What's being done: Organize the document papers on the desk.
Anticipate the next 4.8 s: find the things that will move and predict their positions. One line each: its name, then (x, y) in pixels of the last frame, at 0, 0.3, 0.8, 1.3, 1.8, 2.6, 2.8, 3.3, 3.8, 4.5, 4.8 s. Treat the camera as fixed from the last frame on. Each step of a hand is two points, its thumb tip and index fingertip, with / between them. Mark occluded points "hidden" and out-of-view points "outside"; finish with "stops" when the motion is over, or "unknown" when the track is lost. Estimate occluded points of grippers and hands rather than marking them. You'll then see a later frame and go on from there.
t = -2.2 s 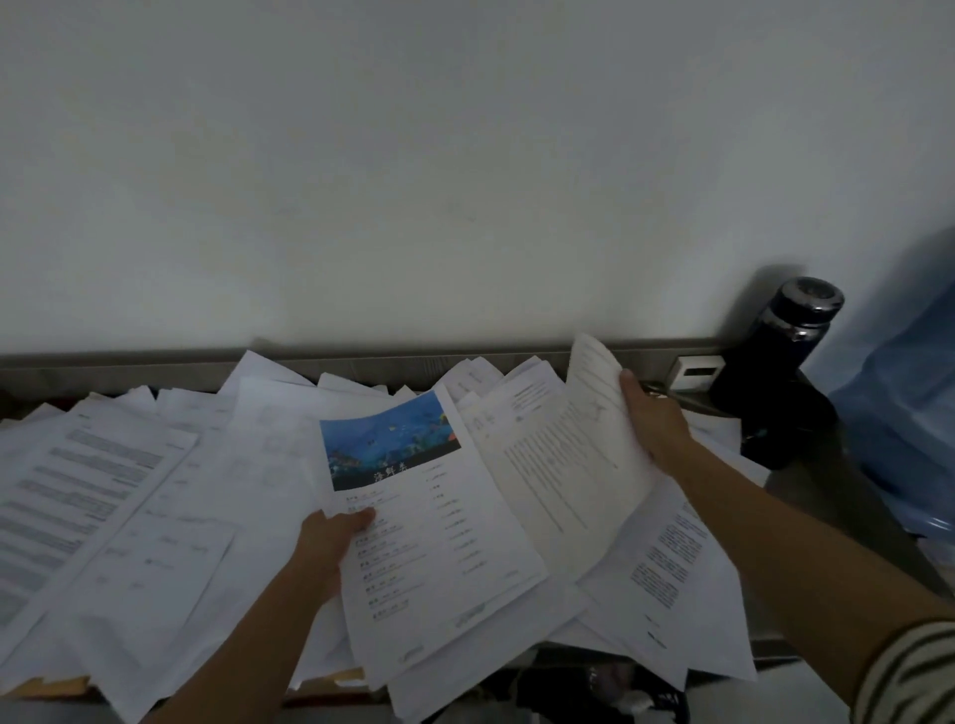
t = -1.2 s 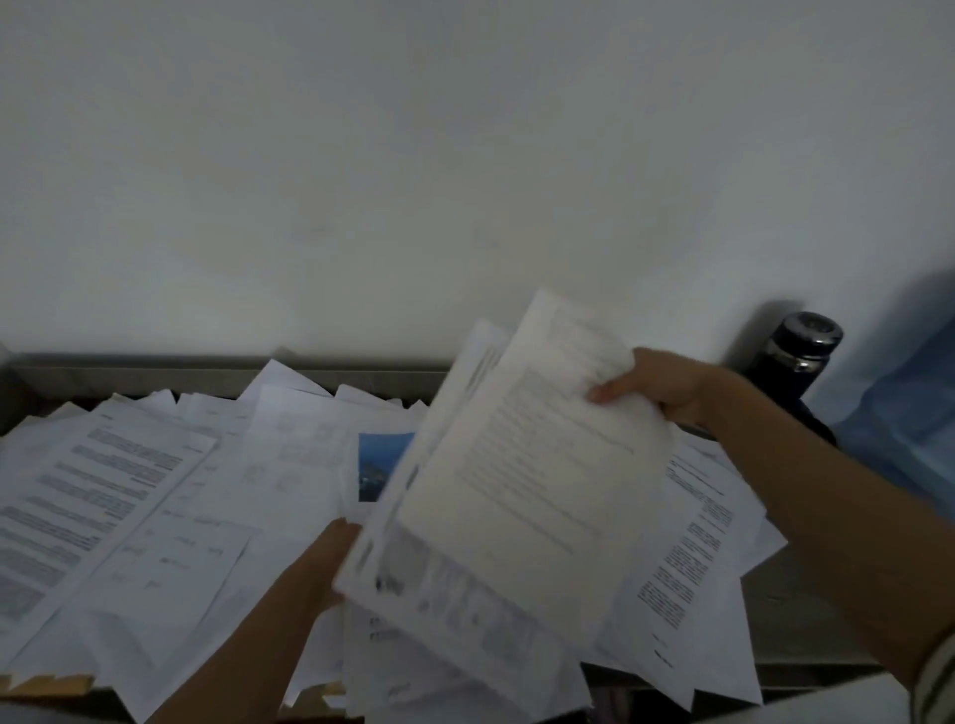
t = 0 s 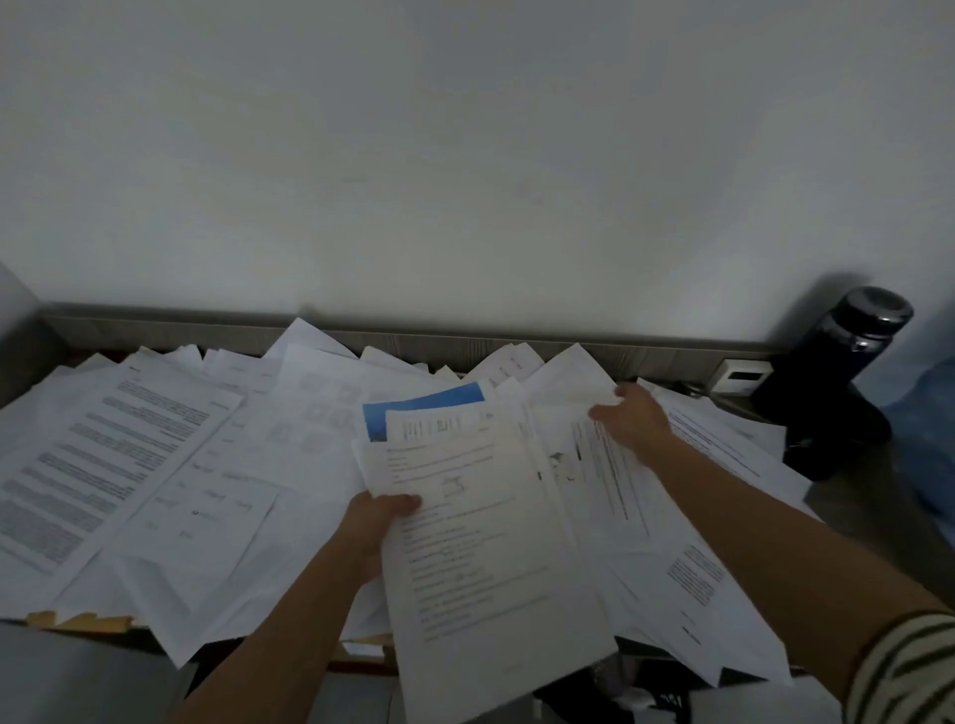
papers with blue ocean picture: (463, 530) (470, 528) (459, 525) (448, 502) (484, 517) (484, 523) (480, 531) (489, 534) stops
papers with world map: (582, 470) (583, 469) (632, 284) (478, 508) (500, 534) (500, 539) (490, 598) hidden hidden hidden hidden
sheet with faint drawings: hidden hidden (631, 482) (631, 482) (631, 482) (629, 382) (522, 493) (495, 530) (498, 531) (496, 534) (496, 538)
densely printed text sheet: (689, 567) (689, 567) (689, 567) (689, 567) (689, 567) (689, 567) (689, 567) (689, 567) (672, 532) (658, 520) (769, 423)
left hand: (423, 510)/(423, 494) (418, 506)/(420, 492) (414, 504)/(414, 489) (416, 457)/(418, 458) (447, 502)/(440, 481) (433, 464)/(436, 467) (428, 442)/(438, 457) (452, 499)/(438, 481) stops
right hand: (589, 409)/(613, 395) (583, 453)/(600, 461) (724, 286)/(726, 284) (537, 530)/(535, 518) (743, 481)/(766, 477) (710, 381)/(715, 372) (598, 499)/(601, 487) (751, 505)/(784, 521) (722, 485)/(768, 499) (663, 491)/(663, 488) (759, 373)/(741, 380)

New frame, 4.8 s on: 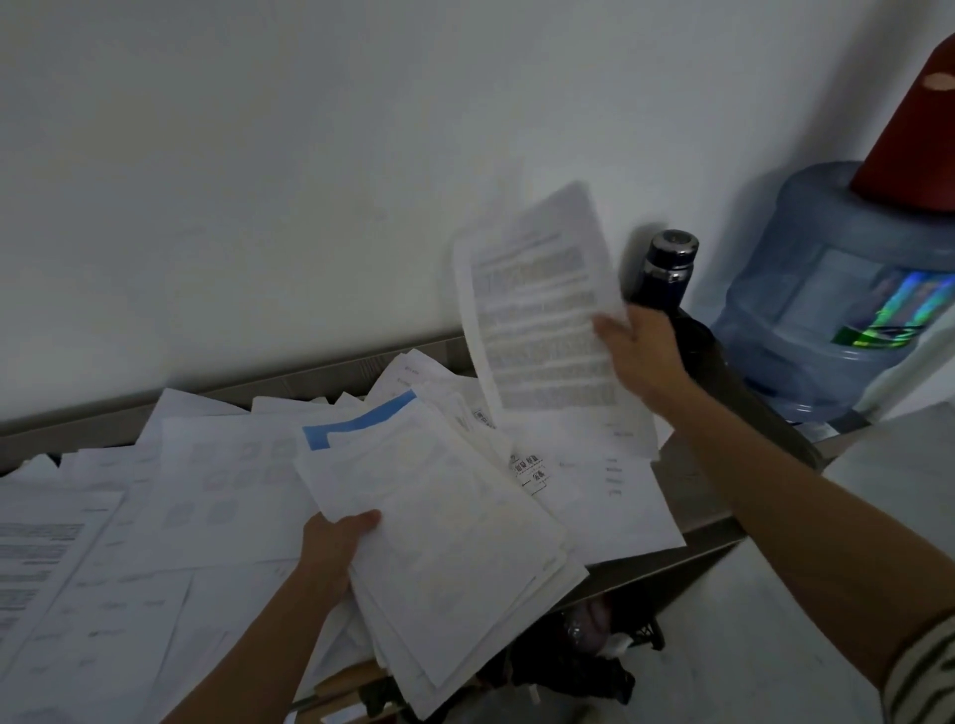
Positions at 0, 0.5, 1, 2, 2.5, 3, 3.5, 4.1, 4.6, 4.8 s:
papers with blue ocean picture: (430, 537) (431, 548) (424, 438) (428, 393) (438, 528) (442, 526) hidden hidden hidden hidden
densely printed text sheet: (549, 328) (436, 525) (416, 457) (417, 410) (438, 525) (442, 518) (439, 539) (425, 578) stops
papers with three-column word list: (604, 485) (604, 485) (604, 485) (604, 485) (588, 452) (557, 365) (506, 328) (494, 425) (495, 458) (498, 464)
left hand: (385, 512)/(364, 505) (358, 473)/(372, 491) (393, 437)/(387, 406) (397, 425)/(382, 381) (398, 517)/(392, 507) (402, 516)/(396, 505) (392, 506)/(393, 500) (354, 426)/(361, 412) (356, 442)/(362, 427) (323, 430)/(321, 414)
right hand: (598, 315)/(587, 325) (475, 473)/(471, 476) (495, 425)/(497, 381) (474, 411)/(466, 377) (623, 416)/(651, 414) (587, 353)/(595, 354) (559, 337)/(557, 330) (548, 430)/(541, 427) (543, 453)/(537, 452) (543, 478)/(540, 474)

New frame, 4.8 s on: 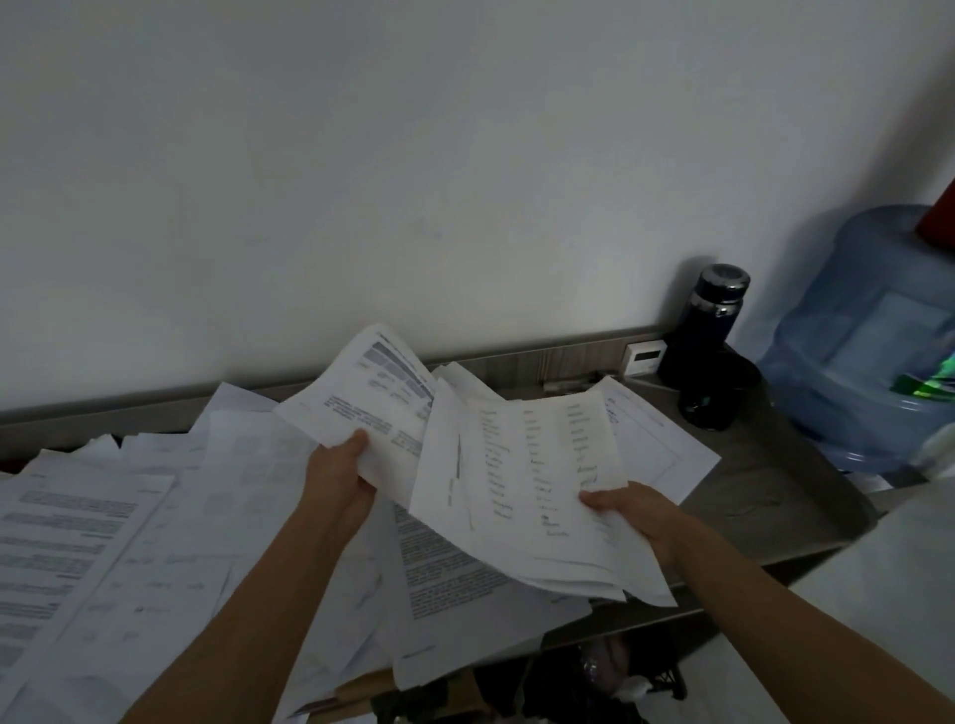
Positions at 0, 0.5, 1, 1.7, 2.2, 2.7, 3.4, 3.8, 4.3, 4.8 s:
papers with three-column word list: (534, 485) (507, 477) (473, 542) (459, 427) (465, 434) (568, 406) (771, 479) (683, 478) (674, 473) (674, 473)
table of contents sheet: (654, 445) (654, 445) (654, 445) (654, 445) (654, 445) (639, 438) (630, 433) (635, 437) (613, 451) (515, 436)
left hand: (367, 436)/(364, 420) (381, 465)/(389, 481) (409, 494)/(396, 499) (393, 427)/(392, 401) (421, 435)/(419, 400) (493, 407)/(494, 405) (605, 522)/(567, 474) (588, 527)/(528, 485) (561, 515)/(521, 490) (445, 530)/(433, 485)
right hand: (576, 503)/(573, 499) (559, 480)/(552, 471) (520, 493)/(537, 465) (521, 417)/(513, 405) (512, 432)/(501, 397) (612, 406)/(611, 394) (791, 451)/(789, 441) (706, 449)/(715, 436) (658, 442)/(661, 427) (527, 441)/(535, 448)

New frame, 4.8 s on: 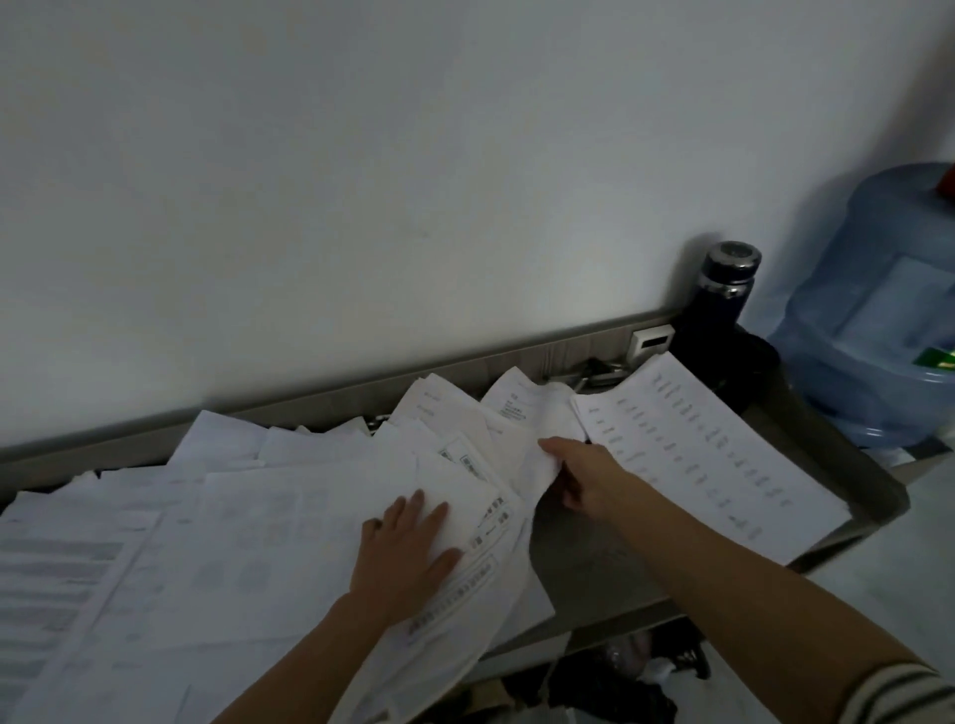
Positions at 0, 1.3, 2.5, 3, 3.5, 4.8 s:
table of contents sheet: (525, 448) (271, 631) hidden hidden hidden hidden
sheet with faint gray squares: (284, 545) (284, 545) (218, 596) (245, 619) (249, 616) hidden
papers with handwritten form: hidden hidden (356, 519) (376, 538) (354, 546) (268, 613)
left hand: (458, 548)/(442, 497) (234, 636)/(236, 610) (182, 613)/(199, 603) (185, 627)/(186, 615) (187, 628)/(185, 618) (91, 597)/(147, 582)
right hand: (537, 445)/(546, 450) (375, 471)/(414, 443) (286, 598)/(307, 615) (412, 505)/(453, 497) (370, 494)/(397, 493) (332, 563)/(341, 543)

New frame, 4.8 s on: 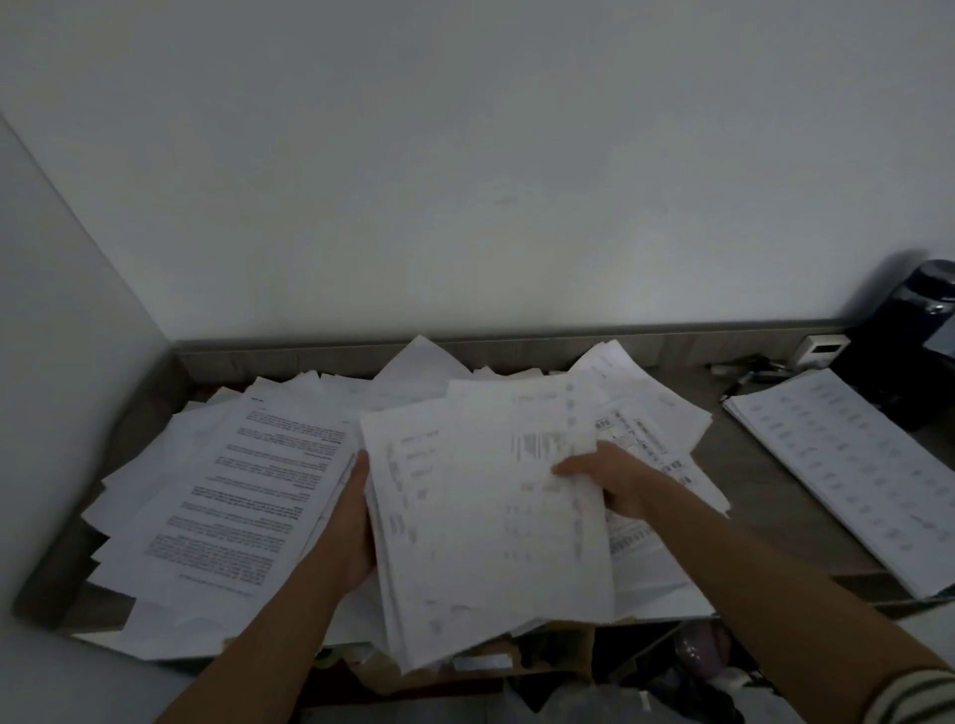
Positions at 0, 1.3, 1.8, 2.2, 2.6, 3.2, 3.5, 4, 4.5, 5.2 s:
papers with handwritten form: (515, 500) (458, 425) (475, 424) (567, 387) (804, 442) (884, 474) (884, 466) stops
papers with flowchart: (642, 470) (642, 470) (642, 470) (642, 470) (642, 470) (642, 470) (642, 470) (638, 481) (646, 404) (562, 483)
blank white papers: hidden hidden hidden hidden hidden hidden hidden hidden (666, 530) (684, 478)
left hand: (374, 456)/(405, 458) (421, 412)/(406, 378) (450, 428)/(425, 401) (525, 372)/(516, 355) (735, 427)/(726, 419) (821, 469)/(822, 473) (678, 434)/(670, 429) (575, 517)/(523, 478) (571, 410)/(527, 370) (500, 512)/(495, 486)
right hand: (554, 476)/(552, 463) (506, 418)/(499, 396) (521, 409)/(519, 395) (627, 356)/(610, 358) (826, 390)/(827, 398) (895, 434)/(910, 415) (785, 415)/(780, 407) (651, 437)/(649, 430) (664, 358)/(659, 354) (669, 448)/(690, 457)

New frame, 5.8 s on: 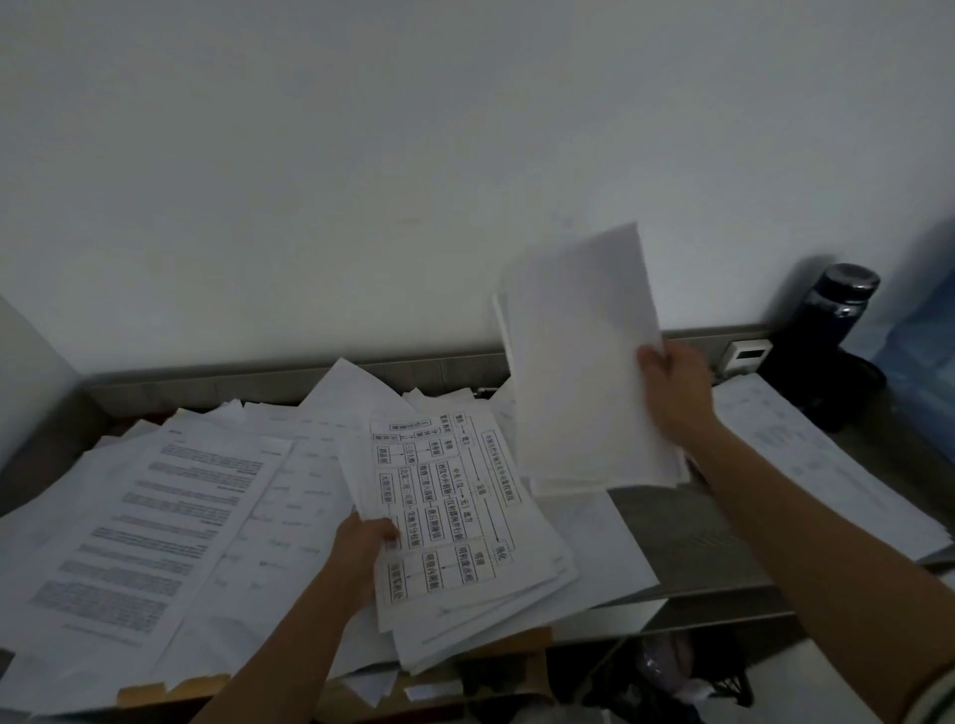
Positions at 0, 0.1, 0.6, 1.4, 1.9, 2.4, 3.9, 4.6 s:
blank white papers: (585, 366) (588, 335) (457, 512) (457, 510) (456, 514) hidden hidden hidden
papers with two-column word list: (568, 411) (568, 411) (568, 411) (540, 435) (557, 340) (492, 502) (456, 538) hidden
white papers with faint print: (597, 552) (597, 552) (597, 552) (597, 552) (597, 552) (597, 552) (508, 389) (473, 437)
left hand: (397, 542)/(405, 514) (398, 540)/(405, 514) (409, 508)/(399, 504) (409, 518)/(397, 507) (409, 519)/(401, 506) (377, 480)/(381, 501) (389, 498)/(399, 499) (437, 447)/(436, 417)
right hand: (645, 346)/(638, 365) (656, 320)/(654, 345) (499, 469)/(501, 474) (563, 418)/(561, 427) (627, 267)/(615, 278) (534, 412)/(527, 423) (596, 392)/(604, 401) (568, 456)/(588, 435)

